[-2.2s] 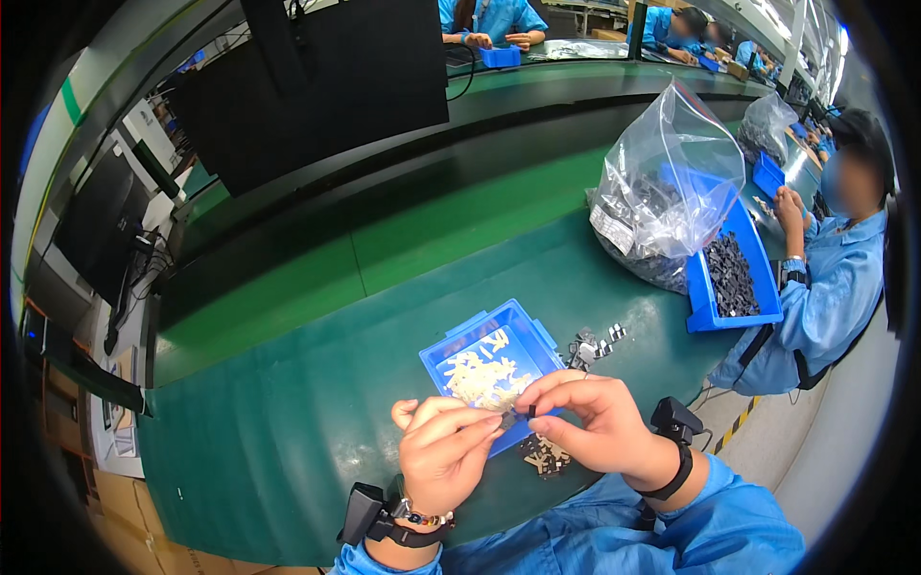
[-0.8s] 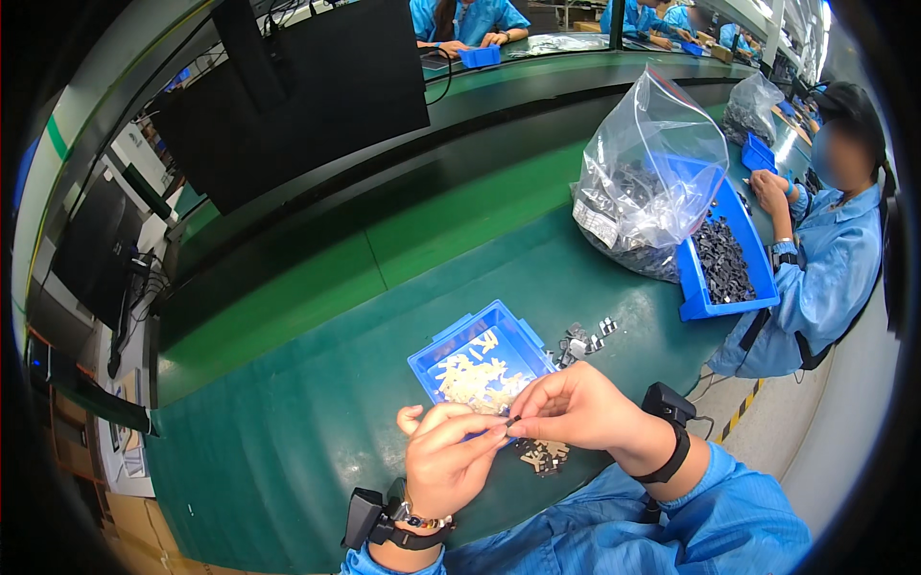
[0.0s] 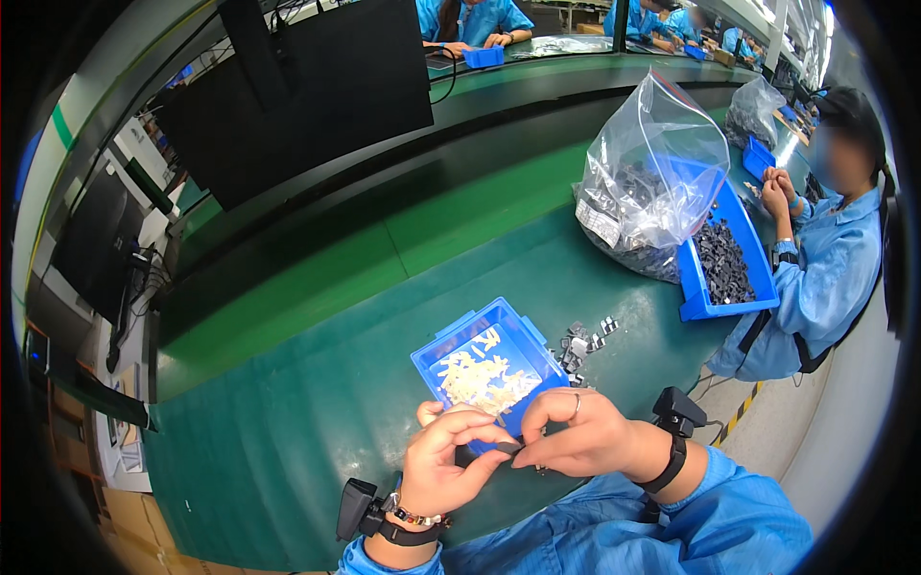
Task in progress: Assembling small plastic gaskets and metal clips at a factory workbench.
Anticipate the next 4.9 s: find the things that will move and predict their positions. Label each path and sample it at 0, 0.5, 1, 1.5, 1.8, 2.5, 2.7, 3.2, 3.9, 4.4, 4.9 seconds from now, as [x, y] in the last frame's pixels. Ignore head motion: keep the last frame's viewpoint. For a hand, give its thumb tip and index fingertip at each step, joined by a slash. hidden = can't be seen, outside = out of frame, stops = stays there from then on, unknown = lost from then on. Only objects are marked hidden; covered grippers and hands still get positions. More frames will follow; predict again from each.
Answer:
small dark gray plastic housing: [508, 448] [534, 471] hidden hidden hidden hidden hidden hidden hidden hidden hidden
thin black adhesive gasket strip: hidden hidden hidden hidden [559, 444] [564, 446] [560, 438] [504, 418] [492, 411] stops
left hand: [505, 453]/[490, 420] [526, 477]/[521, 439] [476, 424]/[476, 395] [443, 415]/[446, 397] [446, 411]/[446, 394] [440, 415]/[447, 392] [460, 416]/[466, 402] [500, 432]/[499, 426] [490, 427]/[492, 426] [489, 426]/[493, 424] [483, 422]/[488, 422]
right hand: [521, 467]/[515, 457] [531, 488]/[524, 461] [722, 260]/[727, 245] [576, 452]/[566, 438] [565, 455]/[560, 442] [573, 447]/[573, 443] [563, 438]/[562, 435] [516, 423]/[511, 414] [507, 425]/[497, 416] [510, 426]/[499, 417] [503, 422]/[498, 416]

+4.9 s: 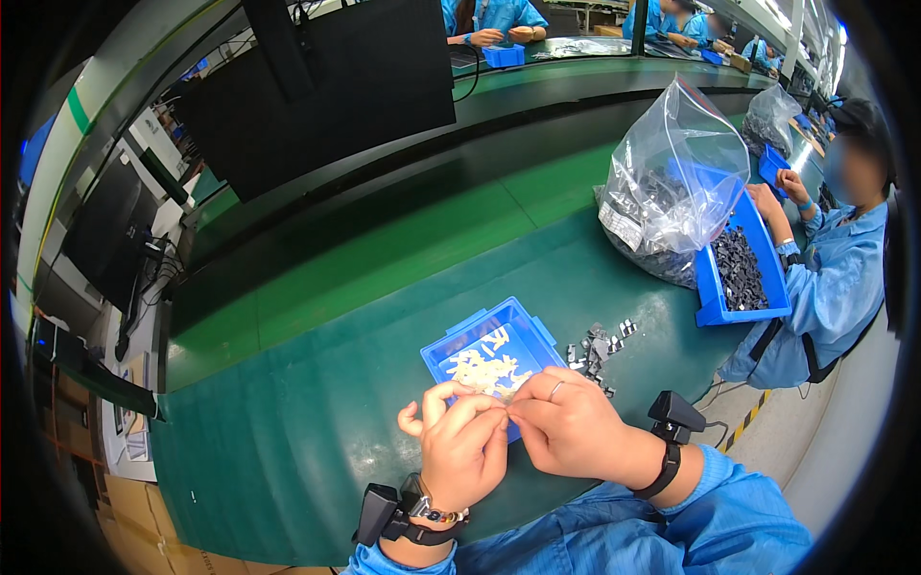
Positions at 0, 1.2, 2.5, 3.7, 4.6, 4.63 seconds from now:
right hand: [521, 421]/[516, 415] [524, 411]/[524, 408] [524, 418]/[519, 416] [538, 439]/[522, 432] [525, 425]/[527, 412] [523, 424]/[527, 413]

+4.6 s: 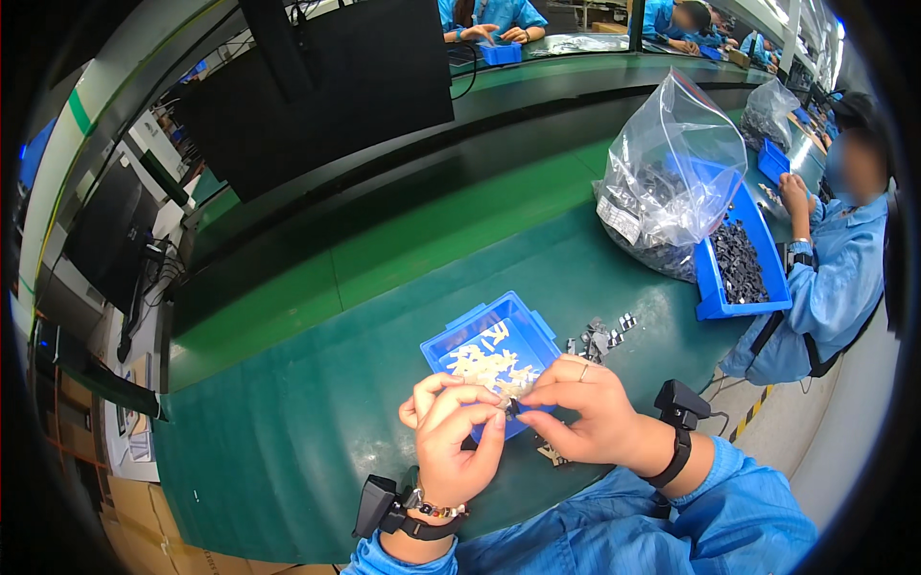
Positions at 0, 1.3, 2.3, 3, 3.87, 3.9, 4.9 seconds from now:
thin black adhesive gasket strip: [512, 408] [586, 322] [530, 339] [539, 340] [533, 412] stops
left hand: [499, 413]/[496, 416] [461, 417]/[474, 382] [514, 426]/[509, 417] [519, 430]/[512, 434] [506, 420]/[479, 449] [507, 420]/[480, 449] [504, 419]/[471, 453]
right hand: [524, 418]/[528, 406] [612, 354]/[592, 317] [526, 424]/[527, 343] [535, 418]/[539, 338] [537, 422]/[536, 423] stops

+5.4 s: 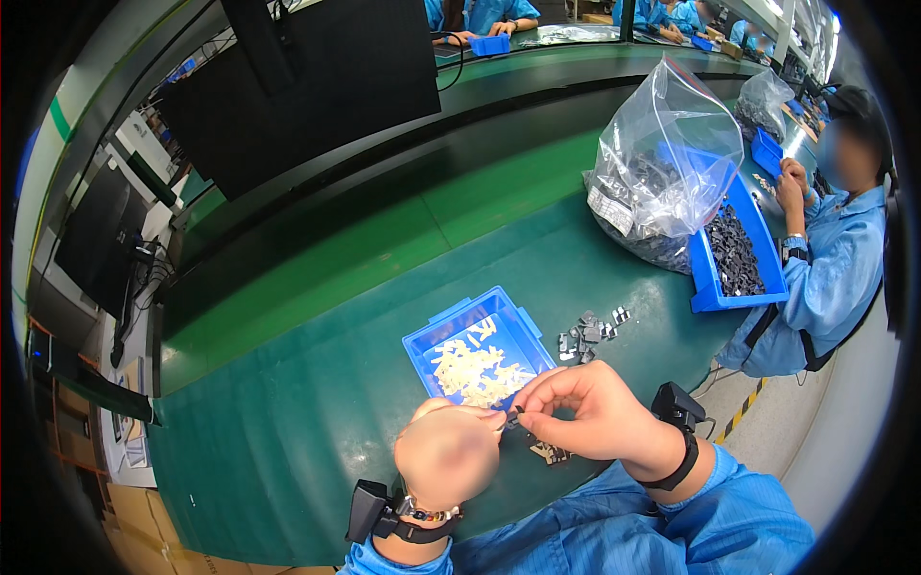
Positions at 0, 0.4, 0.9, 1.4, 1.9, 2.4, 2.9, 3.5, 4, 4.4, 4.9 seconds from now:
small dark gray plastic housing: [511, 417] [511, 417] [516, 426] [506, 435] [686, 294] [728, 281] [673, 346] [756, 260] hidden hidden hidden
thin black adhesive gasket strip: hidden hidden hidden hidden hidden hidden hidden hidden hidden [544, 443] [528, 423]
left hand: [495, 419]/[460, 455] [496, 419]/[457, 456] [499, 422]/[461, 457] [491, 423]/[456, 453] [477, 412]/[447, 439] [483, 408]/[461, 431] [475, 411]/[452, 433] [481, 409]/[462, 433] [481, 405]/[461, 427] [480, 409]/[460, 434] [523, 436]/[512, 427]
right hand: [522, 420]/[522, 422] [520, 423]/[520, 420] [526, 426]/[526, 419] [515, 444]/[502, 426] [697, 298]/[692, 290] [731, 283]/[729, 278] [666, 358]/[662, 348] [755, 265]/[757, 254] [561, 447]/[553, 432] [554, 448]/[550, 443] [542, 430]/[535, 415]

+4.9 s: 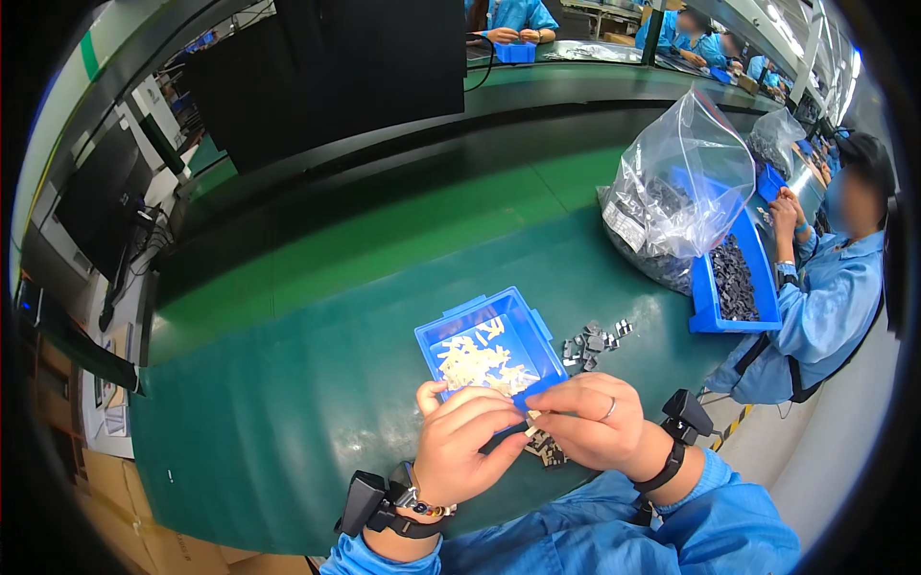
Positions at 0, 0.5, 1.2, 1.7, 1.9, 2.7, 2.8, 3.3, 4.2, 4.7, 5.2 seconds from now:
thin black adhesive gasket strip: [531, 423] [506, 407] [500, 399] [504, 387] [494, 388] [502, 397] [501, 397] [504, 398] [510, 396] [519, 402] [623, 311]
left hand: [524, 435]/[515, 426] [502, 418]/[498, 419] [496, 408]/[497, 410] [484, 401]/[483, 405] [479, 395]/[478, 400] [493, 409]/[496, 405] [492, 408]/[495, 407] [492, 407]/[493, 409] [498, 418]/[503, 404] [504, 426]/[509, 409] [487, 416]/[489, 397]
right hand: [545, 430]/[541, 414] [516, 419]/[516, 409] [522, 416]/[507, 402] [530, 382]/[525, 376] [519, 388]/[511, 379] [507, 409]/[500, 404] [508, 410]/[498, 406] [509, 411]/[503, 409] [521, 414]/[516, 404] [522, 413]/[521, 406] [637, 337]/[631, 307]

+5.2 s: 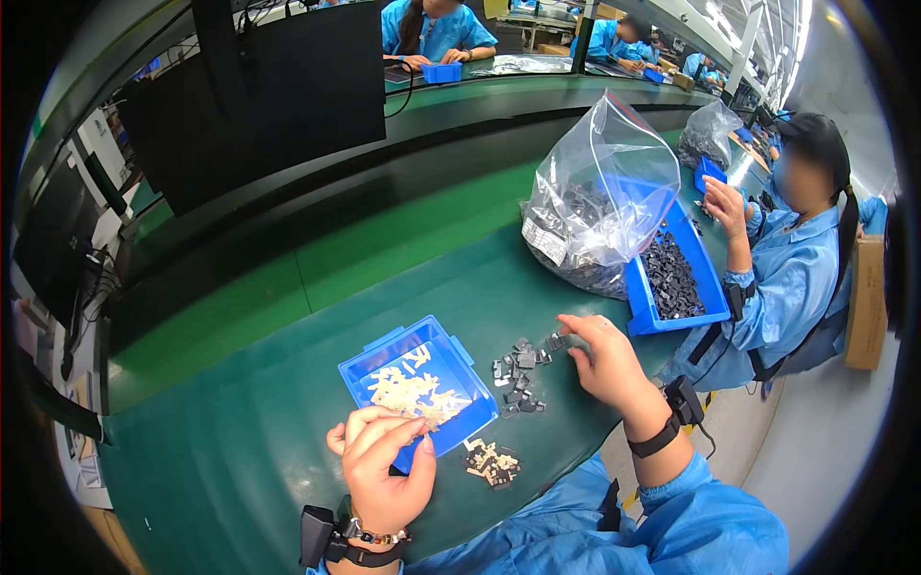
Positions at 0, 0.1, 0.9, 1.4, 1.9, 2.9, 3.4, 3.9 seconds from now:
thin black adhesive gasket strip: [555, 325] [554, 327] [467, 378] [443, 419] [449, 429] hidden hidden hidden
small dark gray plastic housing: [570, 342] [568, 345] [460, 439] [438, 432] [446, 436] [446, 434] [474, 435] [457, 460]
left hand: [422, 444]/[420, 426] [422, 440]/[420, 423] [461, 456]/[448, 441] [432, 441]/[429, 427] [442, 443]/[440, 430] [442, 448]/[439, 433] [473, 445]/[467, 425] [468, 468]/[441, 457]
right hand: [573, 349]/[562, 321] [571, 352]/[560, 323] [472, 430]/[463, 383] [463, 438]/[460, 426] [458, 441]/[456, 432] [451, 440]/[452, 433] [476, 439]/[485, 407] [468, 474]/[450, 457]

